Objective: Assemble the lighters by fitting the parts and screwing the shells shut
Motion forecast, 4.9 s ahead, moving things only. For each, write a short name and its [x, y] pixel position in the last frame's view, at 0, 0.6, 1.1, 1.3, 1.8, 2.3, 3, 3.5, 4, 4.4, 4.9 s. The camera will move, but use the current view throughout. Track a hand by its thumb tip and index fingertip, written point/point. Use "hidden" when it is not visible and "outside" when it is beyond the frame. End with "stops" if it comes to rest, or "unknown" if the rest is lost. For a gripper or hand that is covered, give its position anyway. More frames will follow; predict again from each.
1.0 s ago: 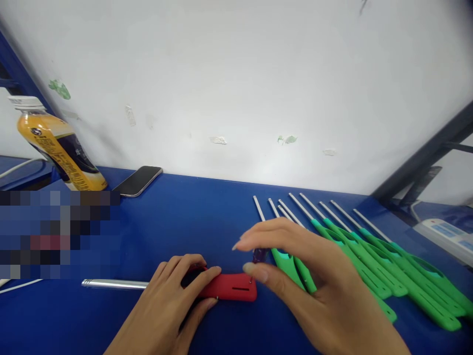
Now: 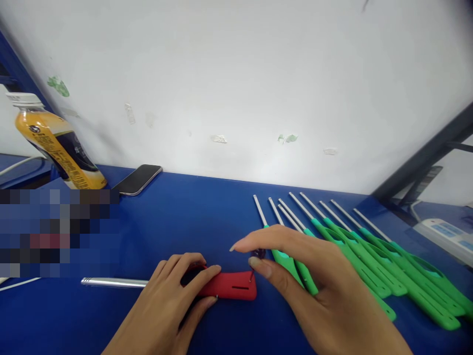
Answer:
small purple-handled screwdriver: [258, 257] [260, 260] [275, 237] [273, 246] [354, 295] [351, 295] [359, 310] [370, 314] [340, 317] [338, 312] [326, 316]
left hand: [207, 292]/[221, 268] [208, 290]/[221, 268] [208, 291]/[219, 268] [208, 290]/[220, 267] [208, 290]/[221, 268] [210, 287]/[224, 272] [208, 289]/[225, 272] [208, 288]/[224, 272] [205, 283]/[215, 267] [205, 281]/[217, 265] [202, 279]/[214, 265]
right hand: [254, 257]/[235, 255] [247, 261]/[235, 257] [268, 239]/[242, 226] [255, 254]/[245, 243] [257, 272]/[256, 284] [258, 270]/[255, 284] [260, 273]/[257, 285] [251, 270]/[259, 293] [259, 268]/[249, 277] [260, 272]/[250, 270] [258, 268]/[248, 273]

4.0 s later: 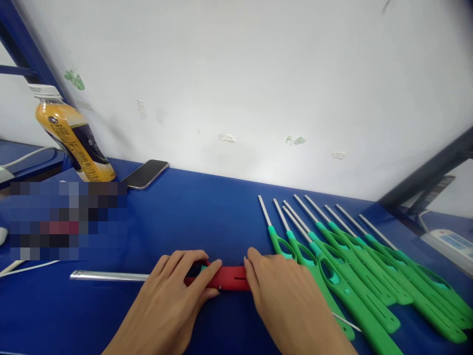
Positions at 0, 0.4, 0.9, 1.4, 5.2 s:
red long-neck lighter: [214, 278] [214, 278] [212, 276] [213, 277] [206, 291]
small purple-handled screwdriver: [344, 320] [342, 315] [330, 318] [336, 313] [221, 255]
white earbud case: [2, 236] [2, 236] [2, 236] [2, 236] [206, 222]
right hand: [262, 267]/[252, 275] [264, 271]/[253, 268] [262, 267]/[251, 271] [256, 260]/[254, 268] [196, 226]/[205, 208]

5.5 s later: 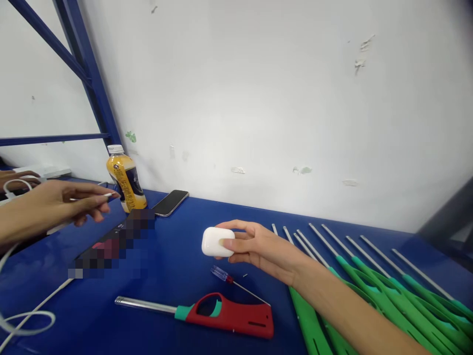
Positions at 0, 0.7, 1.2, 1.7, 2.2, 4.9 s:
white earbud case: [218, 242] [215, 242] [215, 244] [214, 246] [214, 251] [84, 232]
white charging cable: hidden [61, 319] [57, 317] [57, 316] [57, 315] [2, 293]
right hand: [216, 242]/[214, 228] [209, 251]/[210, 230] [207, 255]/[209, 235] [205, 256]/[210, 238] [200, 275]/[221, 250] [234, 315]/[238, 300]

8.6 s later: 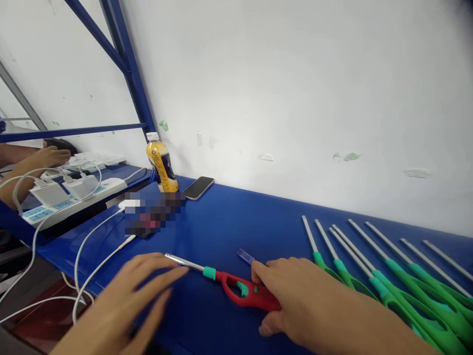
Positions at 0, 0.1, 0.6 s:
red long-neck lighter: [242, 290] [242, 291] [232, 293]
left hand: [171, 300]/[194, 272] [193, 297]/[215, 267] [208, 282]/[225, 274]
right hand: [271, 332]/[266, 300] [269, 333]/[266, 301] [229, 322]/[238, 283]

